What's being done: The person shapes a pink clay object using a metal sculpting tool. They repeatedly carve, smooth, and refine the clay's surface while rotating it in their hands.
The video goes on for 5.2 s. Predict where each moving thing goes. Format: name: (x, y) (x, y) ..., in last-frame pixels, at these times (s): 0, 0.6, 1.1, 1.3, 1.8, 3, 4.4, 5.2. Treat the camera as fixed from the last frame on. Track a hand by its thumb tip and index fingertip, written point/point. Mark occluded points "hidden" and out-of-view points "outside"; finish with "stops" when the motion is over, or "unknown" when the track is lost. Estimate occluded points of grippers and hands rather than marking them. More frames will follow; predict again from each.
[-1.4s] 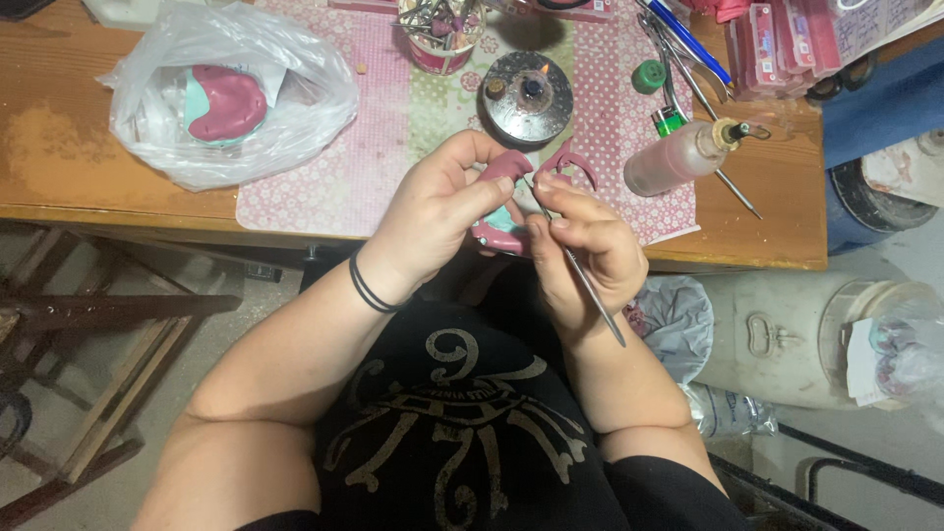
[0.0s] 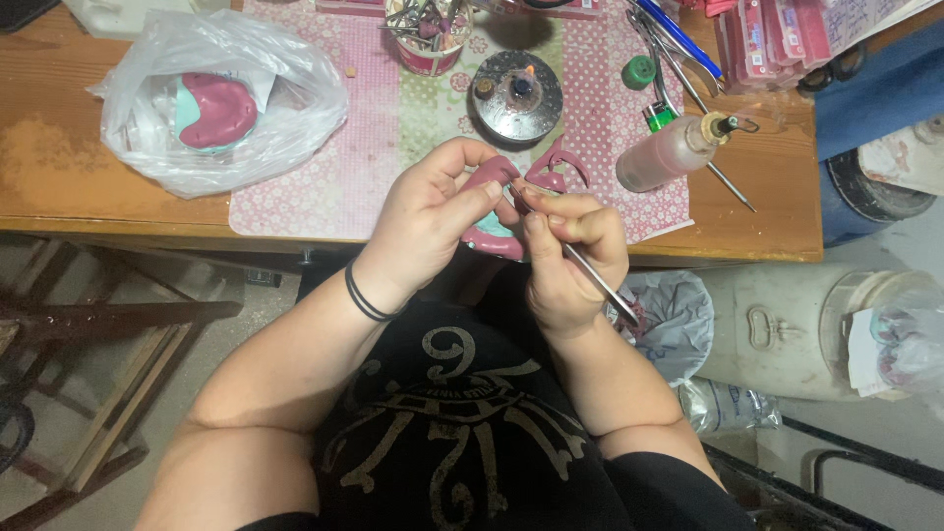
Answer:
teal dental model with pink wax: (493, 204) (483, 208) (483, 208) (480, 208) (479, 207) (482, 159) (482, 166) (476, 170)
metal sculpting knife: (572, 254) (571, 271) (563, 276) (562, 269) (567, 271) (612, 258) (687, 205) (606, 214)
translucent squeeze torch bottle: (668, 152) (668, 152) (668, 152) (668, 152) (668, 152) (574, 210) (667, 146) (667, 146)
left hand: (500, 185)/(508, 166) (495, 202)/(502, 181) (493, 207)/(505, 191) (488, 208)/(499, 190) (487, 205)/(502, 192) (486, 174)/(476, 74) (510, 185)/(482, 88) (504, 190)/(482, 105)
right hand: (525, 213)/(546, 233) (510, 229)/(536, 244) (505, 228)/(529, 244) (505, 224)/(528, 241) (514, 227)/(530, 244) (543, 240)/(612, 227) (634, 162)/(704, 176) (564, 210)/(581, 179)

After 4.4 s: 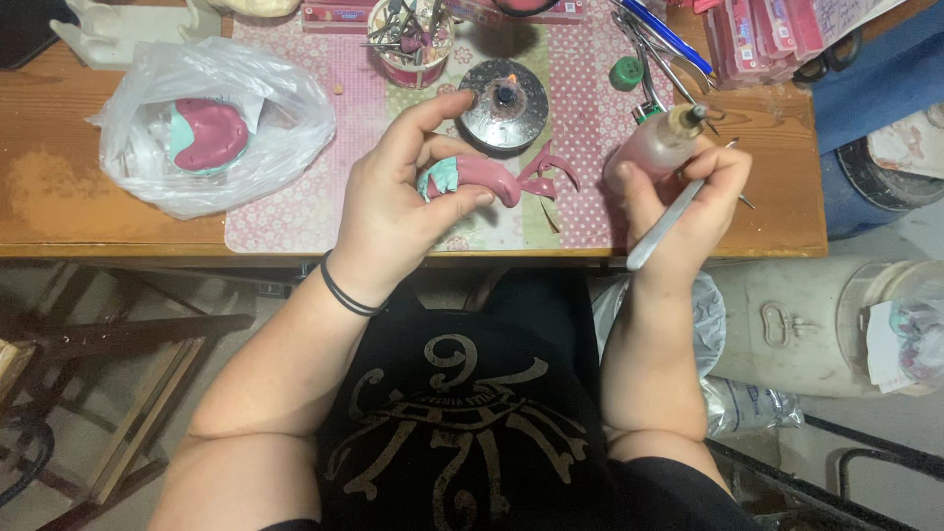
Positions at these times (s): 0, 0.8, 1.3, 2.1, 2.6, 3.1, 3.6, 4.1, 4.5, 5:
teal dental model with pink wax: (466, 177) (462, 181) (458, 189) (457, 192) (459, 191) (457, 188) (462, 181) (462, 194) (452, 171) (464, 197)
metal sculpting knife: (679, 207) (592, 220) (558, 232) (555, 228) (558, 234) (560, 241) (581, 228) (554, 237) (610, 235) (612, 251)
small pink wax strip: hidden hidden hidden hidden hidden hidden hidden (491, 189) (548, 204) (555, 213)
left hand: (495, 194)/(462, 101) (491, 200)/(464, 117) (489, 211)/(480, 131) (490, 214)/(474, 152) (485, 209)/(464, 148) (487, 201)/(460, 150) (488, 195)/(451, 138) (492, 208)/(470, 156) (477, 197)/(434, 135) (480, 213)/(471, 175)
right hand: (623, 165)/(694, 177) (551, 217)/(567, 186) (501, 215)/(528, 216) (505, 217)/(531, 219) (515, 216)/(540, 226) (518, 219)/(537, 226) (538, 201)/(558, 210) (496, 193)/(536, 210) (546, 187)/(594, 213) (594, 246)/(601, 214)

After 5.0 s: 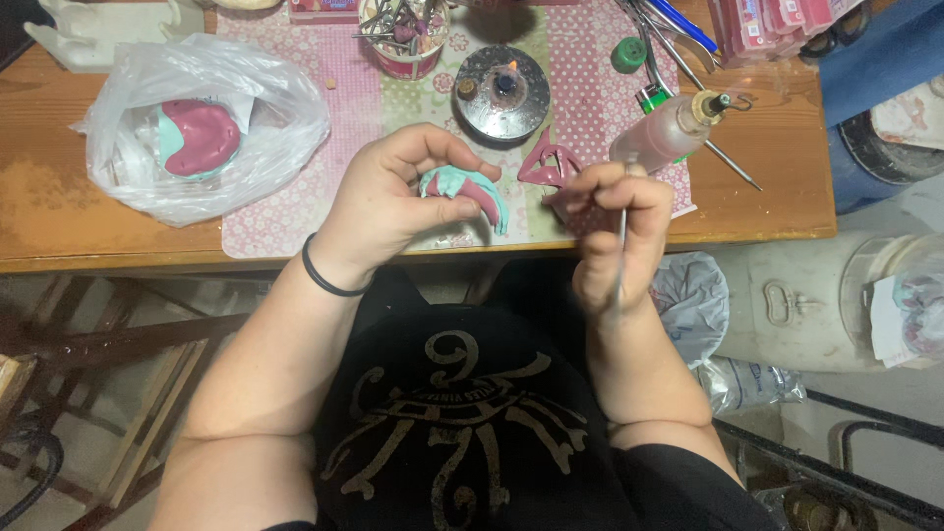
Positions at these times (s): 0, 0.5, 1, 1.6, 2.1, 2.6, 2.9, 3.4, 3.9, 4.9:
teal dental model with pink wax: (465, 192) (466, 200) (468, 203) (465, 207) (464, 205) (468, 207) (470, 205) (473, 217) (478, 224) (464, 202)
metal sculpting knife: (621, 243) (574, 235) (567, 246) (565, 245) (566, 249) (560, 272) (577, 252) (550, 271) (567, 265) (679, 191)
left hand: (483, 208)/(471, 169) (484, 226)/(485, 169) (484, 227)/(487, 172) (482, 229)/(484, 178) (480, 227)/(479, 181) (482, 229)/(481, 184) (488, 233)/(483, 159) (492, 243)/(483, 174) (495, 252)/(488, 184) (476, 206)/(463, 148)
right hand: (603, 240)/(608, 204) (525, 230)/(537, 205) (507, 232)/(538, 232) (503, 234)/(534, 237) (503, 228)/(531, 239) (498, 239)/(521, 247) (537, 229)/(556, 228) (502, 229)/(533, 262) (499, 247)/(552, 244) (631, 157)/(700, 173)

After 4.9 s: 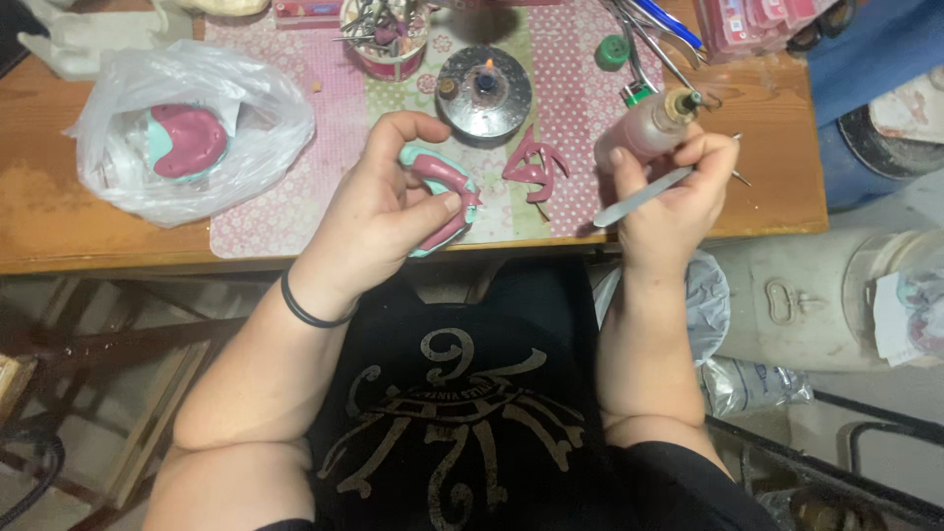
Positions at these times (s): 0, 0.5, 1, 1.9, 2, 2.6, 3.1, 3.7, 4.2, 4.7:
teal dental model with pink wax: (445, 198) (432, 193) (426, 192) (432, 190) (443, 190) (454, 212) (447, 205) (438, 208) (437, 207) (426, 203)
metal sculpting knife: (664, 184) (555, 267) (564, 274) (649, 256) (585, 267) (534, 296) (533, 319) (520, 300) (522, 319) (511, 297)
translucent squeeze torch bottle: (645, 136) (514, 230) (518, 232) (629, 121) stops
left hand: (458, 201)/(444, 144) (403, 149)/(432, 117) (396, 149)/(427, 120) (442, 195)/(441, 143) (454, 202)/(452, 152) (460, 226)/(463, 158) (454, 225)/(454, 161) (454, 230)/(444, 172) (456, 229)/(436, 174) (442, 221)/(417, 166)
right hand: (615, 151)/(684, 166) (492, 255)/(559, 248) (502, 255)/(568, 253) (630, 200)/(658, 234) (531, 234)/(571, 244) (484, 255)/(527, 285) (489, 287)/(527, 309) (481, 274)/(507, 288) (483, 298)/(519, 307) (469, 267)/(499, 281)

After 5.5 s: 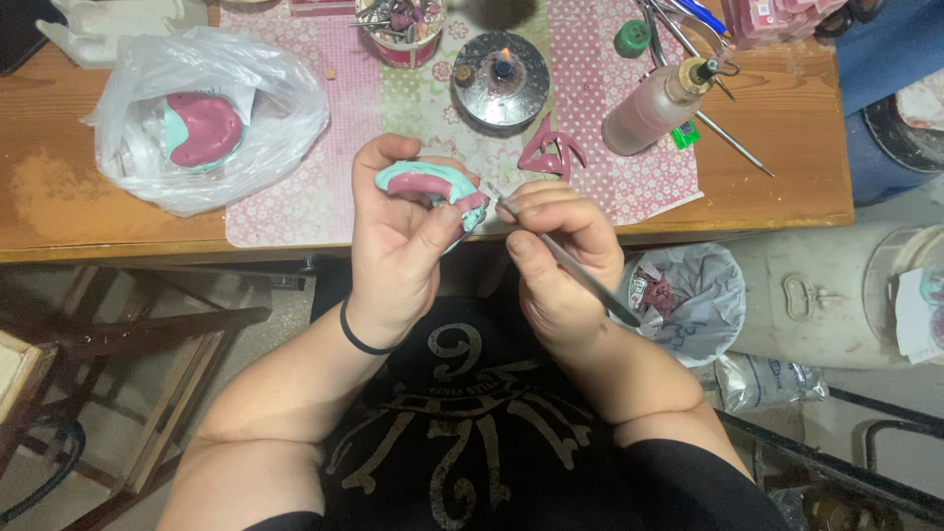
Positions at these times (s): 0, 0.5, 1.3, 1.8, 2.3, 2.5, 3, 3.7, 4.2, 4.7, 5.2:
teal dental model with pink wax: (438, 193) (436, 200) (440, 204) (440, 204) (442, 208) (443, 208) (448, 220) (445, 231) (447, 236) (455, 245) (460, 227)
metal sculpting knife: (562, 257) (549, 277) (554, 275) (554, 275) (542, 277) (543, 278) (559, 264) (562, 275) (565, 269) (578, 256) (579, 270)
left hand: (459, 209)/(413, 153) (464, 214)/(418, 175) (465, 221)/(425, 181) (465, 221)/(429, 178) (451, 208)/(420, 171) (452, 204)/(421, 168) (457, 228)/(436, 156) (457, 239)/(441, 172) (464, 247)/(455, 188) (467, 255)/(466, 197) (467, 238)/(445, 177)
right hand: (515, 236)/(528, 226) (501, 257)/(538, 268) (504, 254)/(539, 266) (503, 246)/(538, 263) (497, 240)/(526, 263) (500, 244)/(529, 264) (505, 260)/(537, 259) (502, 287)/(531, 276) (504, 284)/(533, 273) (518, 281)/(540, 270) (531, 254)/(563, 255)

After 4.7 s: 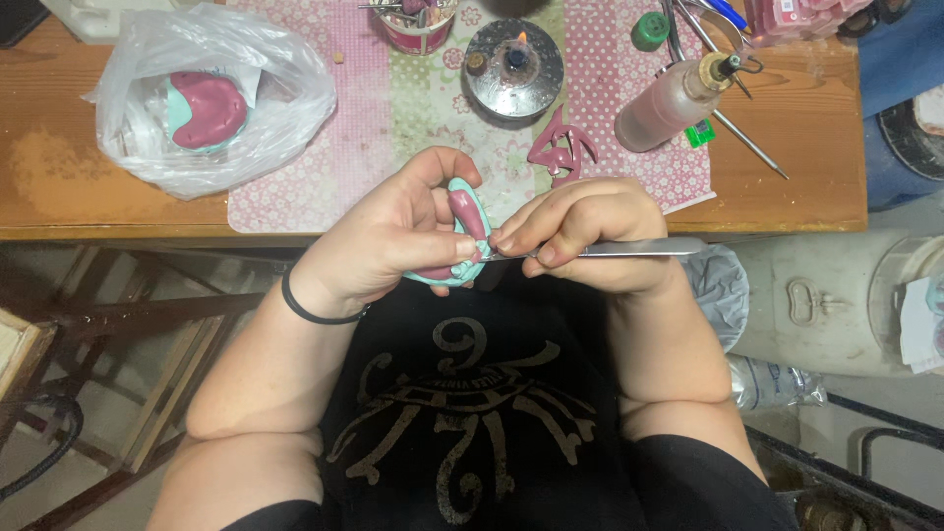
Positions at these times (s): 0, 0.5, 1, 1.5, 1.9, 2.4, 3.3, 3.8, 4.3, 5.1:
teal dental model with pink wax: (462, 236) (468, 217) (463, 196) (455, 230) (447, 234) (454, 189) (445, 170) (424, 156) stops
metal sculpting knife: (590, 251) (590, 265) (572, 280) (598, 281) (594, 306) (583, 270) (704, 153) (745, 176) (603, 232) (646, 211)
translucent squeeze torch bottle: (668, 105) (668, 105) (668, 105) (668, 105) (668, 105) (668, 105) (669, 103) (689, 84) stops
small pink wax strip: (568, 177) (568, 177) (568, 177) (568, 177) (568, 177) (568, 177) (568, 177) (568, 177) (566, 183) (597, 178)
left hand: (475, 246)/(476, 187) (477, 228)/(456, 165) (472, 225)/(460, 145) (474, 239)/(462, 195) (464, 234)/(450, 199) (444, 186)/(446, 118) (444, 180)/(463, 122) (424, 127)/(425, 101) (549, 280)/(550, 281) (542, 236)/(542, 234)
right hand: (527, 275)/(549, 264) (541, 247)/(574, 250) (545, 265)/(529, 239) (559, 266)/(568, 243) (537, 282)/(549, 269) (555, 233)/(542, 218) (646, 121)/(727, 128) (709, 117)/(759, 143) (563, 190)/(599, 213) (624, 176)/(644, 208)

